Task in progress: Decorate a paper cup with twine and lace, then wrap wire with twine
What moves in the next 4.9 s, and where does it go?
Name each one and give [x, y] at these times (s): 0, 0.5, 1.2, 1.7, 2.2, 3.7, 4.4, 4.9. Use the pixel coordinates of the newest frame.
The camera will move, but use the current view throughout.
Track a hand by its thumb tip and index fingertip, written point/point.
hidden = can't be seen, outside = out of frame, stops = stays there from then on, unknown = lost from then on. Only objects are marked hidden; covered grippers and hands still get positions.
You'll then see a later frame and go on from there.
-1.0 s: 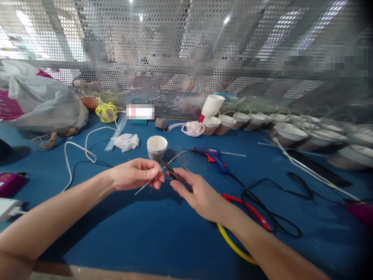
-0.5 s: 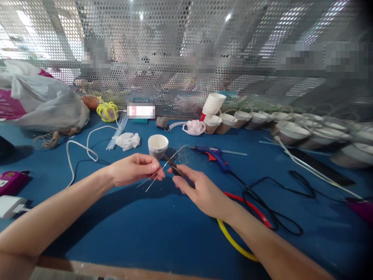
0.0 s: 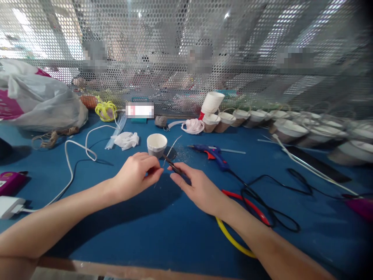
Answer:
left hand: [161, 168]/[155, 176] [163, 165]/[161, 175] [160, 169]/[151, 176] [167, 175]/[157, 182] [162, 168]/[157, 180] stops

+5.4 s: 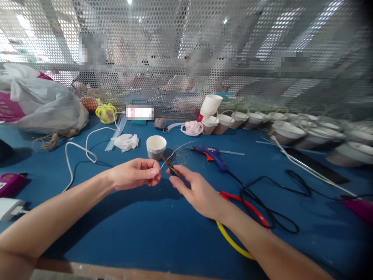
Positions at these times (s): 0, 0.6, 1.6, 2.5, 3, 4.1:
left hand: [163, 171]/[155, 177] [159, 165]/[155, 176] [159, 165]/[152, 172] [160, 166]/[155, 171] stops

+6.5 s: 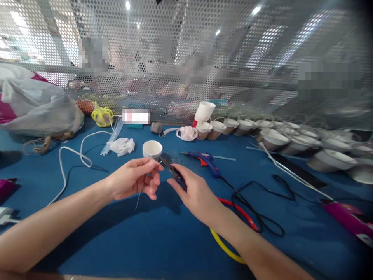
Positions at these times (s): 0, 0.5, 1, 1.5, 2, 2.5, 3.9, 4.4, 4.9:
blue-handled pliers: [178, 176] [174, 181] [174, 179] [175, 180] [174, 181] [174, 185] [171, 180] stops
thin silver wire: [143, 185] [157, 165] [156, 164] [156, 163] [156, 164] [152, 178] [152, 168] [153, 168] [133, 178]
left hand: [159, 162]/[162, 170] [159, 165]/[157, 174] [155, 164]/[157, 172] [155, 165]/[158, 171] [155, 167]/[157, 172] [153, 183]/[153, 192] [152, 169]/[152, 180] [154, 170]/[152, 181] [155, 169]/[157, 176]
right hand: [168, 177]/[168, 166] [165, 184]/[162, 172] [165, 184]/[163, 170] [165, 184]/[162, 174] [166, 183]/[161, 177] [168, 190]/[162, 176] [166, 185]/[163, 175] [164, 185]/[163, 170] [164, 184]/[161, 172]

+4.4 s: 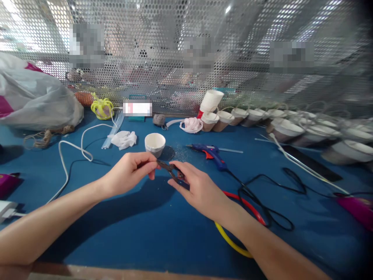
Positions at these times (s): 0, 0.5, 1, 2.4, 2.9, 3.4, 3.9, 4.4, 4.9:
blue-handled pliers: [177, 173] [177, 174] [176, 176] [187, 129] [186, 138] stops
thin silver wire: [156, 162] [136, 173] [136, 174] [152, 151] [156, 174] [161, 179] [167, 184] [173, 199] [169, 197]
left hand: [157, 164]/[155, 176] [159, 164]/[161, 170] [160, 165]/[159, 172] [153, 150]/[152, 155] [154, 146]/[154, 149] [161, 158]/[159, 161] [162, 160]/[159, 162] [165, 161]/[160, 166] [165, 163]/[160, 167]
right hand: [168, 179]/[167, 165] [168, 178]/[164, 166] [167, 180]/[164, 166] [181, 132]/[182, 128] [148, 168]/[150, 172] [156, 176]/[157, 181] [160, 171]/[157, 176] [162, 171]/[161, 178] [158, 173]/[160, 183]

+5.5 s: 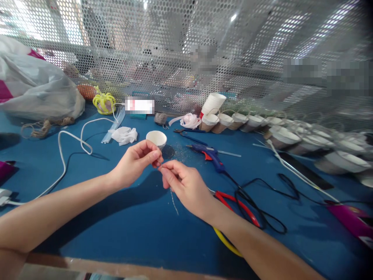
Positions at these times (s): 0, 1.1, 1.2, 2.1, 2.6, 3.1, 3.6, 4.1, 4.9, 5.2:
thin silver wire: [167, 180] [159, 167] [158, 167] [163, 166] [163, 168] [160, 165] [161, 163] [160, 166] [158, 162] [157, 163]
left hand: [163, 151]/[158, 155] [158, 146]/[154, 150] [158, 146]/[154, 150] [165, 161]/[160, 162] [162, 155]/[156, 157] [162, 156]/[156, 157] [161, 155]/[155, 156] [160, 152]/[154, 155] [156, 146]/[149, 149] [158, 147]/[149, 150]
right hand: [162, 168]/[162, 179] [157, 172]/[160, 183] [157, 171]/[160, 182] [161, 170]/[162, 180] [160, 167]/[160, 174] [160, 168]/[160, 174] [163, 160]/[159, 172] [160, 170]/[160, 175] stops

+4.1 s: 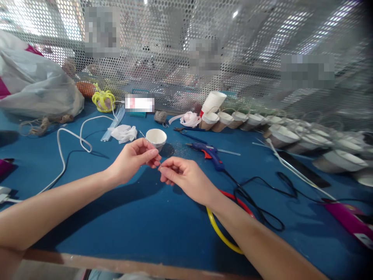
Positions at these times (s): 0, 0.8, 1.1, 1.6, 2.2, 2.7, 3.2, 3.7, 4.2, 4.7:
thin silver wire: [160, 164] [158, 160] [157, 161] [155, 155] [155, 159] [155, 159] [155, 164] [158, 166] stops
left hand: [159, 150]/[153, 153] [156, 144]/[149, 146] [158, 145]/[149, 148] [150, 135]/[145, 144] [151, 135]/[144, 144] [156, 145]/[148, 146] [157, 148]/[148, 150] [161, 153]/[153, 155] [160, 151]/[156, 155] [161, 157]/[157, 158]
right hand: [159, 168]/[160, 173] [160, 166]/[159, 171] [160, 168]/[159, 173] [160, 170]/[159, 169] [160, 172]/[159, 177] [156, 172]/[155, 170] [156, 175]/[154, 177] [158, 171]/[155, 170] [158, 169]/[156, 172] [156, 172]/[155, 177]

